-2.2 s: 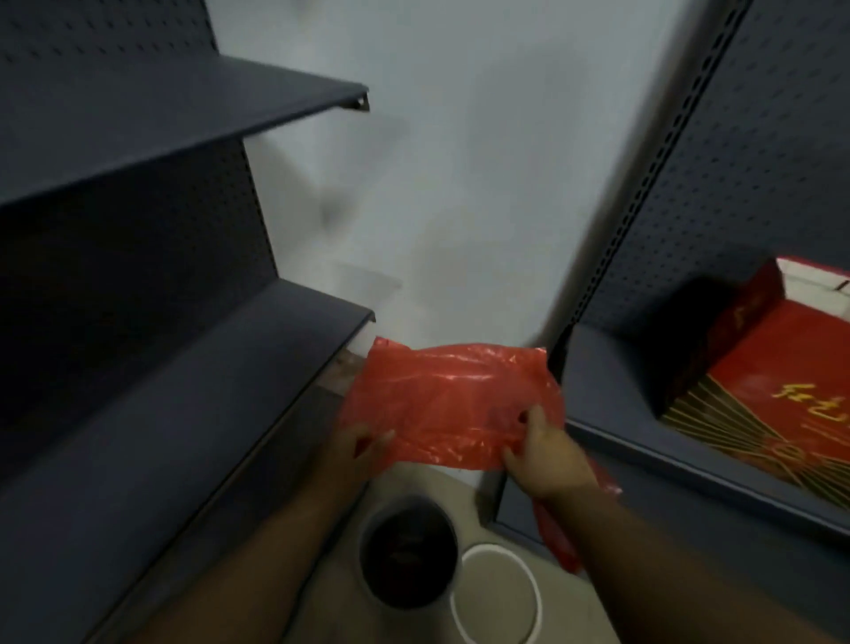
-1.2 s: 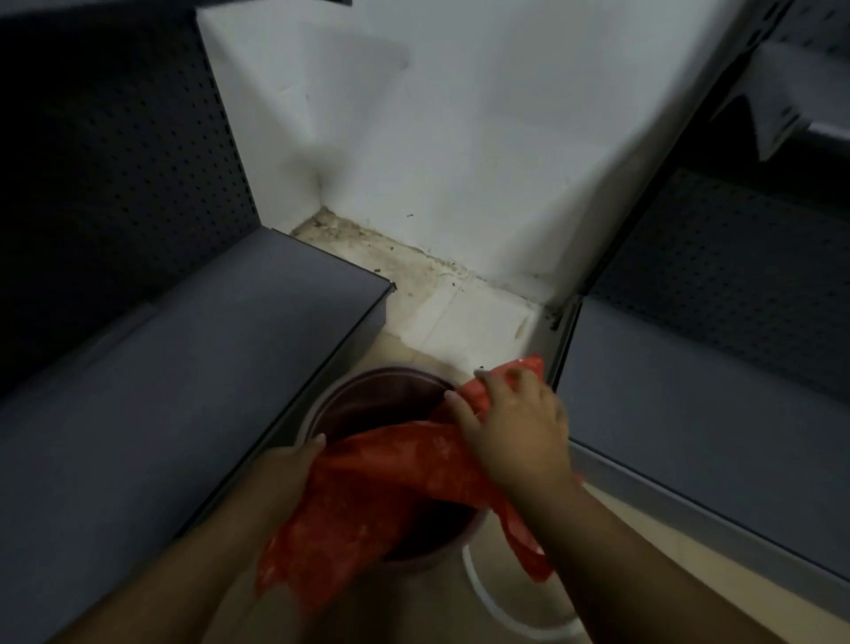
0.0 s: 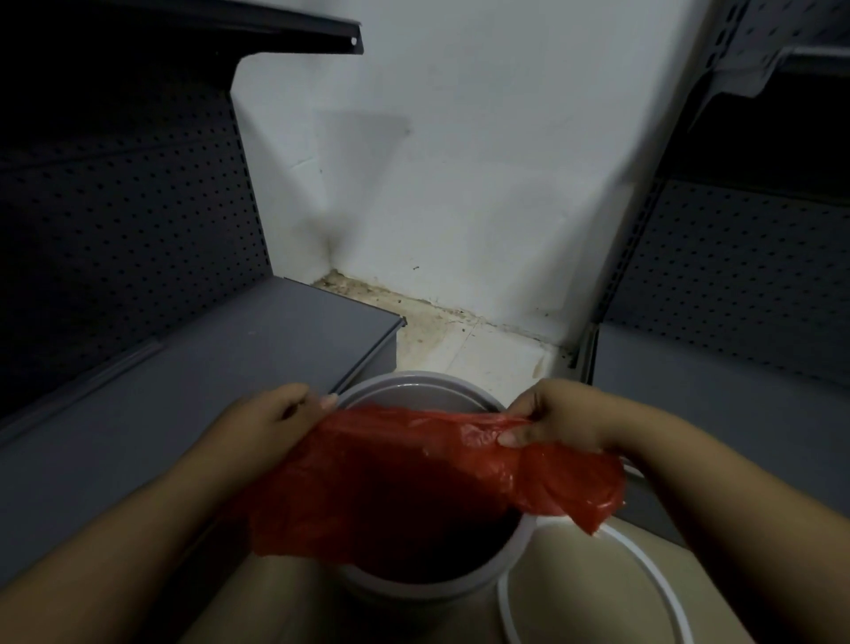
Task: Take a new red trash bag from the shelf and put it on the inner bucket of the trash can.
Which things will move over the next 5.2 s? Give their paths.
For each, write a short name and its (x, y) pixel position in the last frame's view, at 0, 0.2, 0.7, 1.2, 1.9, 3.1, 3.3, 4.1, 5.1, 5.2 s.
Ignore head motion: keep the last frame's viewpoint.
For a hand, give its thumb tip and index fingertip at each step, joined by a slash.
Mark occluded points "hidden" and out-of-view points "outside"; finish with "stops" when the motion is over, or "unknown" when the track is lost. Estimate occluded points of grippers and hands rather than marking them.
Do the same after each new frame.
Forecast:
red plastic trash bag: (418, 478) (420, 470) (423, 506) (464, 485) (430, 460) (419, 443) (422, 450) (424, 465) (437, 512) (429, 507)
left hand: (340, 390)/(320, 429) (336, 352)/(363, 392) (353, 433)/(335, 466) (411, 454)/(410, 396) (425, 450)/(400, 456) (367, 418)/(364, 363) (347, 415)/(356, 372) (398, 491)/(405, 455) (387, 480)/(380, 493) (372, 435)/(365, 420)
right hand: (493, 440)/(483, 441) (502, 401)/(476, 387) (513, 494)/(507, 484) (530, 398)/(571, 428) (496, 357)/(518, 360) (456, 394)/(458, 388) (474, 415)/(458, 428) (484, 481)/(466, 441) (509, 451)/(528, 481) (485, 439)/(481, 423)

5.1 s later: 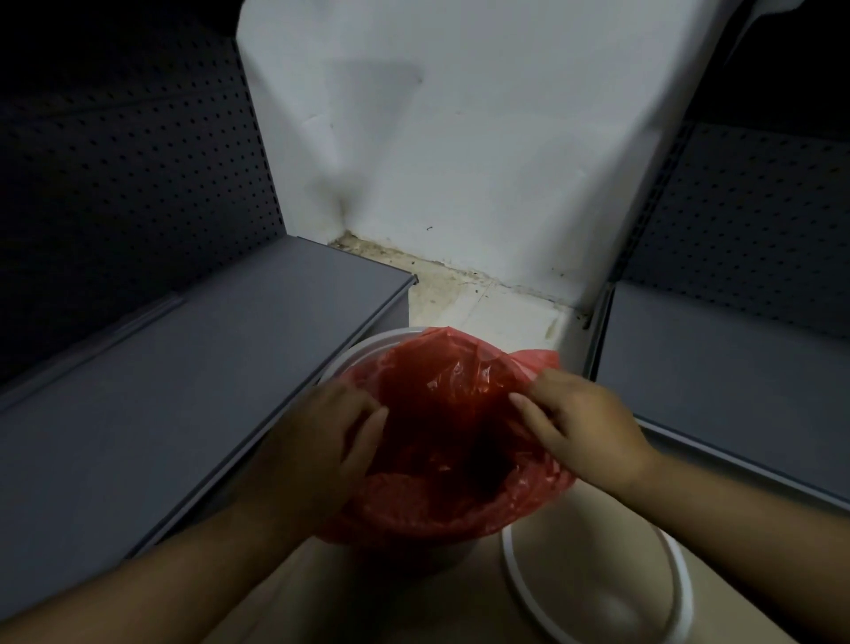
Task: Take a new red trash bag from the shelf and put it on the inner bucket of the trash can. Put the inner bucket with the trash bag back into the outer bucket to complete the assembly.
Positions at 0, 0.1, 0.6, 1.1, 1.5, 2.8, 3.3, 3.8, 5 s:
red plastic trash bag: (438, 445) (433, 445) (423, 441) (416, 442) (424, 451) (406, 436) (399, 447) (399, 442) (416, 433)
white plastic trash can ring: (596, 564) (596, 564) (596, 564) (596, 564) (596, 564) (596, 564) (595, 566) (593, 567) (417, 435)
left hand: (389, 411)/(384, 425) (377, 375)/(371, 363) (349, 333)/(345, 352) (311, 330)/(319, 318) (364, 347)/(356, 333) (325, 346)/(323, 332) (313, 357)/(318, 354) (331, 352)/(325, 343) (331, 352)/(335, 335)
right hand: (511, 391)/(530, 422) (489, 383)/(487, 370) (454, 359)/(462, 325) (448, 353)/(456, 324) (449, 340)/(452, 323) (576, 464)/(573, 445) unknown

